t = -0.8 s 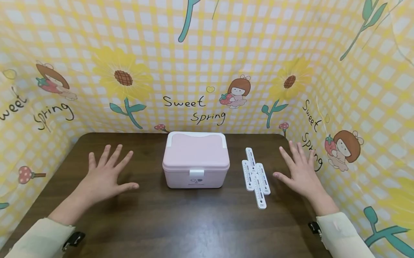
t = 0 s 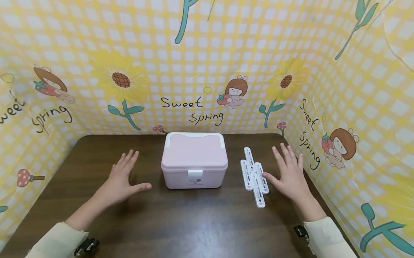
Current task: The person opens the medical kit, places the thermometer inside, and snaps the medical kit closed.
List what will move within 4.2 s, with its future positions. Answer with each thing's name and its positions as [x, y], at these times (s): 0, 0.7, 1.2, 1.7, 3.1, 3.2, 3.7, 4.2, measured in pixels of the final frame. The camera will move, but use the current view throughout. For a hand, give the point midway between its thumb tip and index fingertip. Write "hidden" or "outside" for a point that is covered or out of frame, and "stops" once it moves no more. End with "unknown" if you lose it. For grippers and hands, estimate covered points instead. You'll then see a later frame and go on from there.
pink medical kit box: [195, 164] [195, 164] [195, 164] [195, 164] [199, 160] stops
left hand: [139, 168] [152, 167] [161, 165] [166, 163] [173, 160] stops
right hand: [260, 161] [252, 160] [245, 160] [233, 158] [206, 163] [205, 163] [199, 164] [197, 164]

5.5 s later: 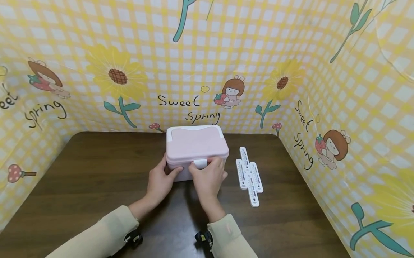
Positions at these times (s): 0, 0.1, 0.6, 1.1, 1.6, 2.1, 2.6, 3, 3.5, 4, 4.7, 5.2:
pink medical kit box: [197, 157] [197, 157] [198, 157] [198, 157] [197, 158] [194, 160] [193, 161] [193, 160] [193, 161] [194, 166] stops
left hand: [169, 158] [169, 158] [170, 158] [170, 158] [168, 160] [164, 164] [161, 165] [160, 163] [160, 160] [160, 165] [159, 159] [158, 143]
right hand: [193, 162] [194, 162] [196, 166] [195, 170] [211, 172] [221, 161] [218, 160] [216, 160] [214, 161] [216, 166] [219, 160] [222, 146]

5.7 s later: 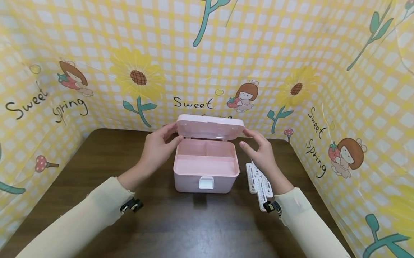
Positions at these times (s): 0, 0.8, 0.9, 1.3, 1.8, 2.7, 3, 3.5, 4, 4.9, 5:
left hand: [175, 129] [177, 126] [177, 128] [177, 131] [176, 133] [175, 139] [175, 139] [174, 139] [171, 146] [173, 167] [174, 167]
right hand: [235, 136] [229, 131] [228, 132] [226, 135] [224, 138] [223, 142] [223, 142] [224, 143] [227, 145] [246, 160] [250, 163]

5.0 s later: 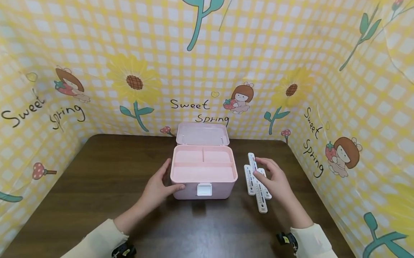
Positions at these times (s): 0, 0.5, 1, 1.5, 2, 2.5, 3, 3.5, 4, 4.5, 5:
thermometer in white case: [260, 195] [260, 195] [260, 195] [260, 195] [260, 195] [260, 195] [265, 195] [269, 186] [261, 174] [249, 168] [239, 165]
right hand: [247, 165] [256, 178] [258, 190] [257, 200] [255, 204] [256, 208] [264, 205] [270, 196] [266, 184] [257, 175] [249, 170]

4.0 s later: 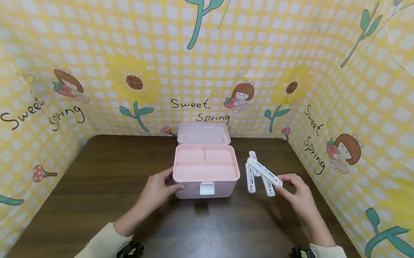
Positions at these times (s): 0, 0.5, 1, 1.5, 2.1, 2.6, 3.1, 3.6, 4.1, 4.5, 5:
thermometer in white case: [265, 172] [253, 167] [244, 165] [234, 166] [225, 171] [218, 171] [214, 171] [207, 173] [200, 173] [197, 173] [197, 175]
right hand: [268, 182] [259, 174] [251, 168] [242, 166] [232, 166] [226, 167] [222, 167] [216, 167] [209, 169] [206, 169] [207, 172]

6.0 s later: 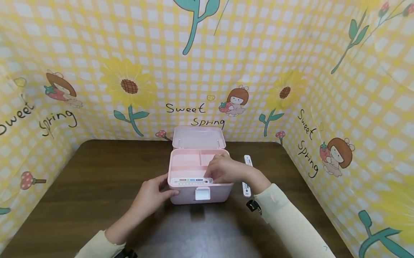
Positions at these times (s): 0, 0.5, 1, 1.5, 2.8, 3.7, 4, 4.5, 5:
thermometer in white case: [260, 183] [260, 183] [260, 183] [260, 183] [263, 183] [266, 165] [251, 165] [233, 168] [227, 168]
right hand: [203, 180] [208, 169] [236, 170] [253, 177] [257, 194] [266, 180] [257, 174] [242, 170] [235, 166]

